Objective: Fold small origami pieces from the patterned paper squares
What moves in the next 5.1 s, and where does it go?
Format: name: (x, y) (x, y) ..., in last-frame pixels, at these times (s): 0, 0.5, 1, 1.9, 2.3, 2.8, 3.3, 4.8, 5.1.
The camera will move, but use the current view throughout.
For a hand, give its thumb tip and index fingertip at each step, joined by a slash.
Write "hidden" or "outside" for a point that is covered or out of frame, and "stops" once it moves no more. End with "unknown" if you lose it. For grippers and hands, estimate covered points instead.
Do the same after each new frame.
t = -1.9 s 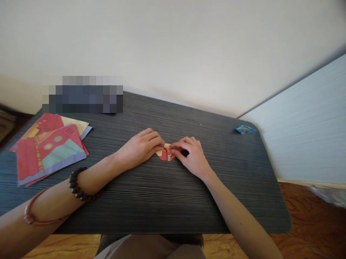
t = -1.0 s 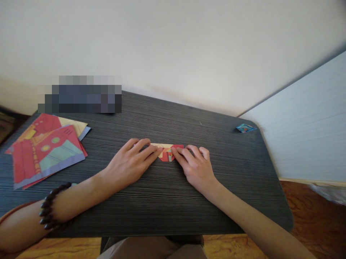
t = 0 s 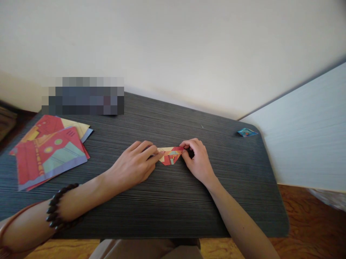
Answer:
left hand: (156, 160)/(163, 155) (161, 159)/(170, 154) (158, 159)/(166, 155) (160, 162)/(165, 159) (156, 161)/(160, 160) (156, 161)/(162, 158) (157, 163)/(160, 160) (158, 164)/(164, 160) (157, 162)/(163, 160)
right hand: (185, 150)/(180, 147) (180, 150)/(180, 143) (188, 151)/(180, 143) (174, 153)/(177, 143) (173, 152)/(177, 142) (174, 152)/(177, 142) (172, 152)/(177, 142) (191, 150)/(180, 139) (192, 147)/(182, 139)

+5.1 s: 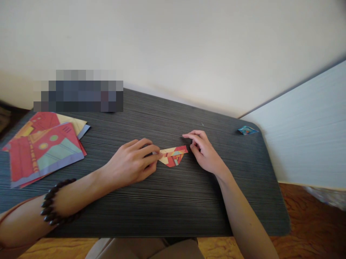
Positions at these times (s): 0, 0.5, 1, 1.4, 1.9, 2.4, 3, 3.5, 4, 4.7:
red and yellow folded origami paper: (172, 155) (170, 154) (169, 151) (169, 147) (168, 144) stops
left hand: (156, 160)/(162, 157) (157, 154)/(163, 144) (156, 151)/(162, 148) (155, 148)/(162, 146) (155, 152)/(161, 148) (154, 149)/(158, 147) (155, 146)/(154, 147) (153, 144)/(149, 144) (156, 147)/(153, 145) (157, 145)/(155, 143)
right hand: (192, 144)/(182, 136) (176, 154)/(178, 148) (175, 155)/(174, 151) (177, 151)/(172, 147) (177, 150)/(174, 148) (180, 147)/(177, 146) (181, 148)/(181, 149) (182, 147)/(183, 149) (178, 147)/(176, 147) (177, 146)/(173, 141)

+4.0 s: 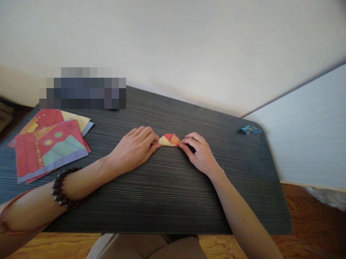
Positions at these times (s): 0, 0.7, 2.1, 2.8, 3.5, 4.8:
left hand: (160, 145)/(156, 143) (161, 143)/(158, 141) (159, 141)/(158, 139) (159, 141)/(158, 139) (159, 141)/(158, 139) (158, 142)/(164, 141)
right hand: (181, 145)/(179, 145) (181, 144)/(176, 139) (170, 145)/(174, 134) (173, 145)/(176, 129) (187, 147)/(187, 131) (174, 147)/(169, 144)

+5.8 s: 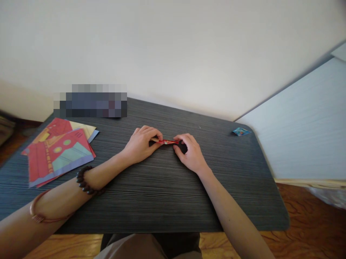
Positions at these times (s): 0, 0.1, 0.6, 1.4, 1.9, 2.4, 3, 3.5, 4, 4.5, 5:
red and yellow folded origami paper: (167, 142) (168, 142) (167, 139) (165, 145) (162, 143) (162, 142) (161, 143) (160, 144) (161, 144) (161, 145) (161, 149)
left hand: (163, 143)/(161, 143) (164, 142)/(162, 141) (164, 136)/(164, 137) (166, 146)/(166, 146) (165, 146)/(163, 143) (163, 144)/(162, 142) (163, 146)/(168, 143) (164, 147)/(169, 142) (164, 148)/(165, 145) (164, 148)/(166, 146) (164, 151)/(169, 150)
right hand: (176, 147)/(174, 141) (178, 146)/(176, 142) (175, 146)/(175, 143) (173, 148)/(173, 148) (176, 147)/(176, 144) (178, 147)/(175, 146) (177, 147)/(173, 144) (176, 147)/(174, 143) (174, 149)/(171, 146) (174, 150)/(173, 148) (174, 150)/(173, 150)

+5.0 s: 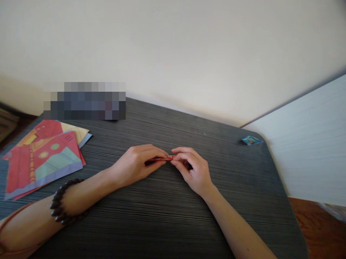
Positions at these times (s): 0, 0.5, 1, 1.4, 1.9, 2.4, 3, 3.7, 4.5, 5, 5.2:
red and yellow folded origami paper: (160, 159) (159, 156) (159, 159) (158, 161) (157, 161) (156, 160) (155, 158) (148, 167) stops
left hand: (163, 162)/(169, 160) (164, 159)/(169, 156) (164, 160)/(169, 160) (162, 161)/(169, 159) (163, 160)/(168, 160) (164, 161)/(169, 161) (163, 161)/(166, 158) (166, 165)/(165, 170) stops
right hand: (175, 162)/(174, 161) (177, 159)/(173, 156) (175, 160)/(170, 157) (175, 159)/(173, 158) (173, 161)/(171, 160) (170, 164)/(169, 159) (172, 165)/(169, 163) (172, 169)/(168, 166) (171, 169)/(168, 169) stops

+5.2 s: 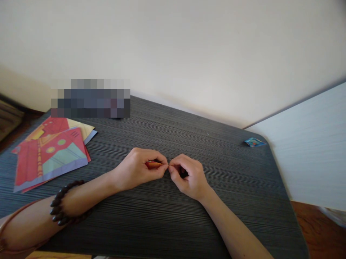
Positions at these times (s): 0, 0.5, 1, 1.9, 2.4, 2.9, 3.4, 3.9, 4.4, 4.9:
red and yellow folded origami paper: (153, 165) (153, 162) (164, 156) (169, 160) stops
left hand: (165, 166)/(166, 168) (167, 165)/(166, 166) (166, 161)/(165, 159) (164, 158)/(159, 154) (163, 158)/(163, 152) (164, 158)/(164, 155) (163, 156)/(161, 151) (162, 157)/(162, 154) (162, 157)/(164, 156) (163, 157)/(165, 156)
right hand: (171, 170)/(170, 172) (175, 168)/(171, 168) (179, 161)/(176, 161) (173, 167)/(172, 164) (173, 168)/(170, 163) (175, 166)/(169, 161) stops

